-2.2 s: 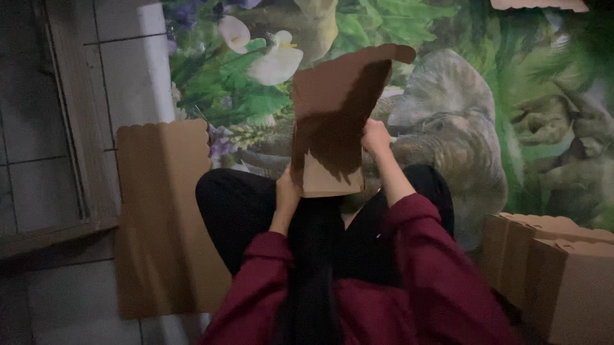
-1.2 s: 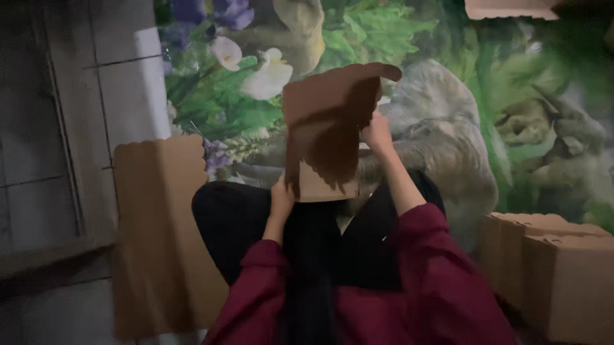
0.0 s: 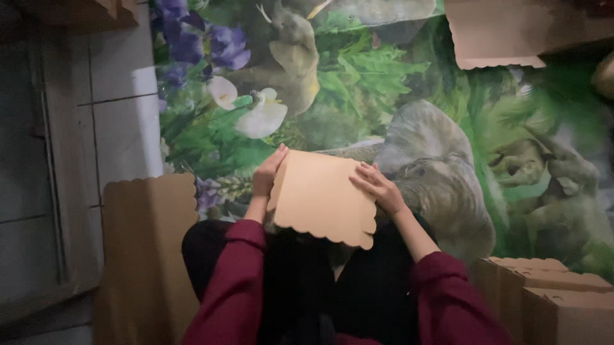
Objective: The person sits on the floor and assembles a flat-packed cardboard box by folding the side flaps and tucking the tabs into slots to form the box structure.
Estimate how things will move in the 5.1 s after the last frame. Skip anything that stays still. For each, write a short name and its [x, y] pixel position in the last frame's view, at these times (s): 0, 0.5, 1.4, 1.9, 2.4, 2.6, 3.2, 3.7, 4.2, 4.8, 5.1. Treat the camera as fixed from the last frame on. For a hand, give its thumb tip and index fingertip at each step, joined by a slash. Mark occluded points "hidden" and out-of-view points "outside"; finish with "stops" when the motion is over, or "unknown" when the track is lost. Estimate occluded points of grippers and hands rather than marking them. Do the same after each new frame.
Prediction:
brown scalloped cardboard box: [322, 197] [323, 197] [327, 201] [332, 193] [336, 190] [336, 189] [337, 197] [335, 196] [336, 190] stops
left hand: [283, 168]/[287, 149] [285, 192]/[276, 185] [300, 227]/[296, 227] [312, 221]/[301, 215] [316, 224]/[311, 221] [312, 232]/[306, 224] [314, 239]/[317, 233] [316, 234]/[316, 231] [329, 230]/[326, 229] [329, 232]/[326, 231] [332, 228]/[329, 227]
right hand: [362, 187]/[350, 179] [367, 194]/[348, 179] [340, 236]/[346, 233] [328, 239]/[328, 226] [329, 239]/[335, 224] [332, 235]/[337, 224] [332, 239]/[334, 237] [336, 235]/[341, 230] [331, 239]/[334, 234] stops

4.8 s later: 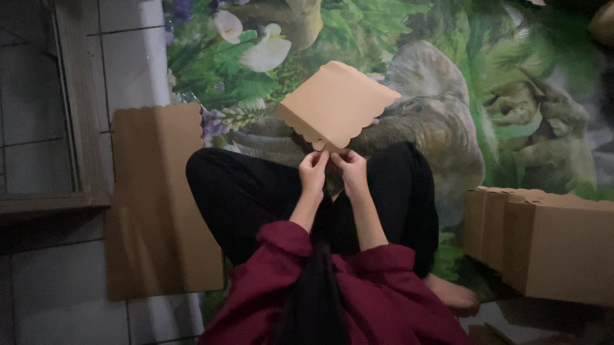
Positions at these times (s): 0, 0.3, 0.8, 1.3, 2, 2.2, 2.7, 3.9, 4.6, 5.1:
brown scalloped cardboard box: [336, 107] [335, 107] [332, 106] [333, 104] [334, 103] [334, 103] [320, 108] stops
left hand: [329, 151]/[326, 152] [332, 147]/[329, 148] [329, 150]/[325, 154] [328, 150]/[324, 153] [315, 148]/[310, 140] [316, 145]/[317, 143] [323, 143]/[322, 143] [319, 145]/[317, 147] [318, 149]/[312, 150] [313, 147]/[315, 148]

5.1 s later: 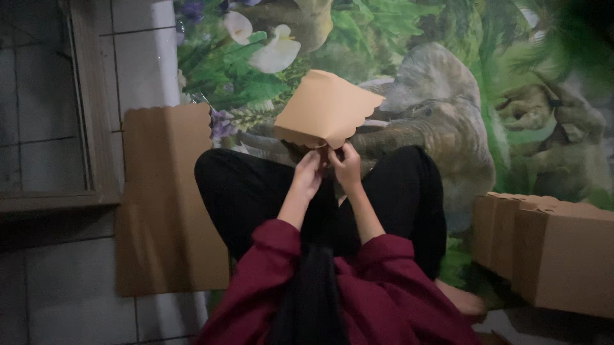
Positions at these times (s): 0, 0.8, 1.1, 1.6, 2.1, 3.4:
brown scalloped cardboard box: [325, 112] [331, 113] [334, 113] stops
left hand: [322, 150]/[323, 151] [323, 149]/[324, 149] [322, 146]/[324, 144] [320, 134]/[326, 129] [331, 135]/[335, 130] [327, 143]/[324, 144]
right hand: [330, 150]/[333, 151] [324, 153]/[337, 141] [326, 150]/[336, 139] [332, 138]/[337, 131] [333, 144]/[338, 140] [333, 149]/[335, 142]

